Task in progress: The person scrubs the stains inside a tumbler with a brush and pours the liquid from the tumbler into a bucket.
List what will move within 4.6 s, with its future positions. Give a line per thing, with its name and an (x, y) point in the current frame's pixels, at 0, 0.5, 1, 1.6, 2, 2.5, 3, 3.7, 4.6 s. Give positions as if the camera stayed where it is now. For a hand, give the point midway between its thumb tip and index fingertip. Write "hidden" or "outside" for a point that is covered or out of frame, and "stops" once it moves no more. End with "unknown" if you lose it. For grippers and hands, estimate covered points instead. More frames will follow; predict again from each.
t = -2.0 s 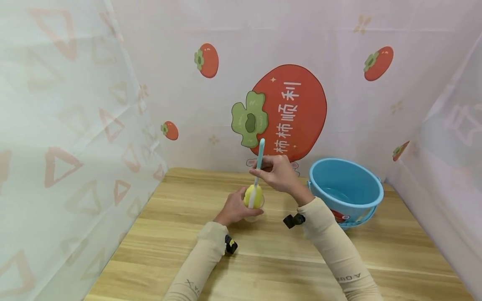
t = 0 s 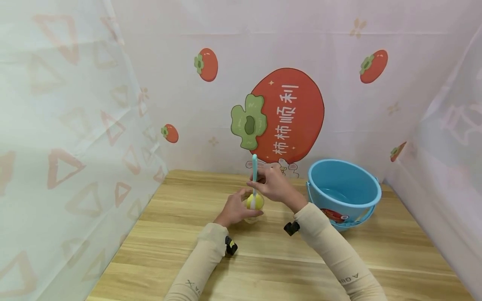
yellow sponge brush with teal handle: (255, 184) (256, 177) (255, 184) (256, 181) (256, 180) (257, 181) (259, 175) stops
right hand: (245, 184) (245, 172) (245, 184) (246, 180) (246, 178) (247, 180) (248, 169) stops

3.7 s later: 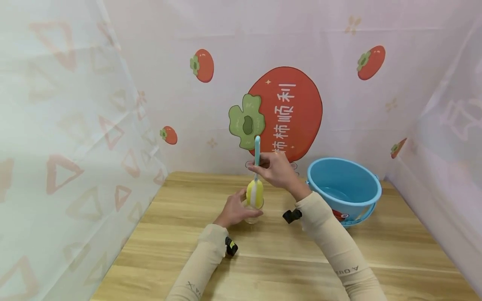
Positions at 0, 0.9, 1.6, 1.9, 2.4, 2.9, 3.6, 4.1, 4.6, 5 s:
yellow sponge brush with teal handle: (257, 175) (255, 174) (253, 175) (252, 176) (254, 173) (249, 181) (249, 179) (251, 171) (251, 174) (246, 181)
right hand: (246, 169) (244, 168) (242, 170) (241, 172) (243, 169) (240, 179) (239, 178) (240, 168) (241, 170) (237, 181)

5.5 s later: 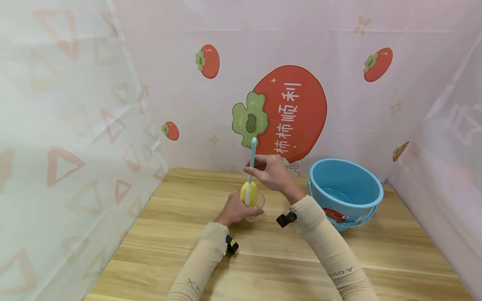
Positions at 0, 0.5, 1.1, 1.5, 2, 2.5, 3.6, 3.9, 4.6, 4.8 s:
right hand: (241, 171) (240, 171) (242, 172) (241, 178) (243, 179) (244, 173) (246, 171) (246, 181) (248, 178) (250, 175)

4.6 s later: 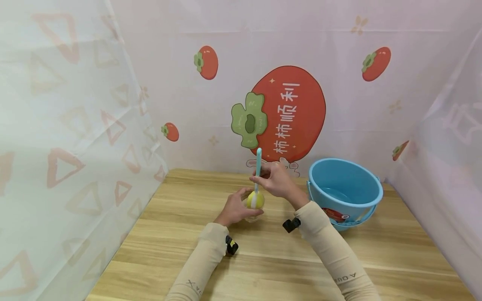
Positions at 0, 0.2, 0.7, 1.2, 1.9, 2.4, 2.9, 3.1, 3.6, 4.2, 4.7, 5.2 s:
right hand: (248, 178) (249, 175) (246, 180) (250, 167) (242, 174) (248, 168) (240, 176) (246, 174) (240, 172) (246, 169) (245, 178) (243, 169)

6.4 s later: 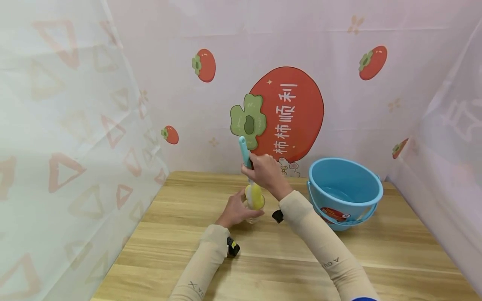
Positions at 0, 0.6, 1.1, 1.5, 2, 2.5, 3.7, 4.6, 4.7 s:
yellow sponge brush with teal handle: (250, 174) (255, 177) (248, 177) (257, 173) (253, 178) (254, 179) (254, 179) (269, 157) (269, 161)
right hand: (242, 166) (246, 173) (239, 173) (246, 168) (242, 175) (243, 177) (244, 178) (259, 159) (261, 164)

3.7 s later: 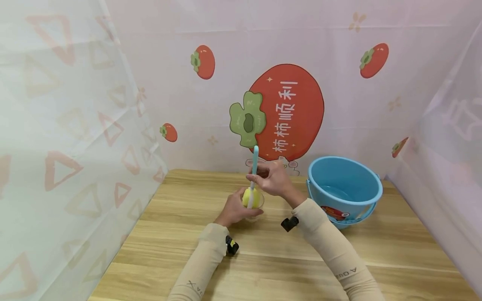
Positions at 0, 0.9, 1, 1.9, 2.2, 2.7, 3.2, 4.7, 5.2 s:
yellow sponge brush with teal handle: (254, 178) (268, 156) (269, 160) (277, 227) (276, 231) stops
right hand: (243, 177) (259, 158) (261, 163) (273, 236) (272, 241) (276, 227) (330, 160) (361, 171) (361, 171)

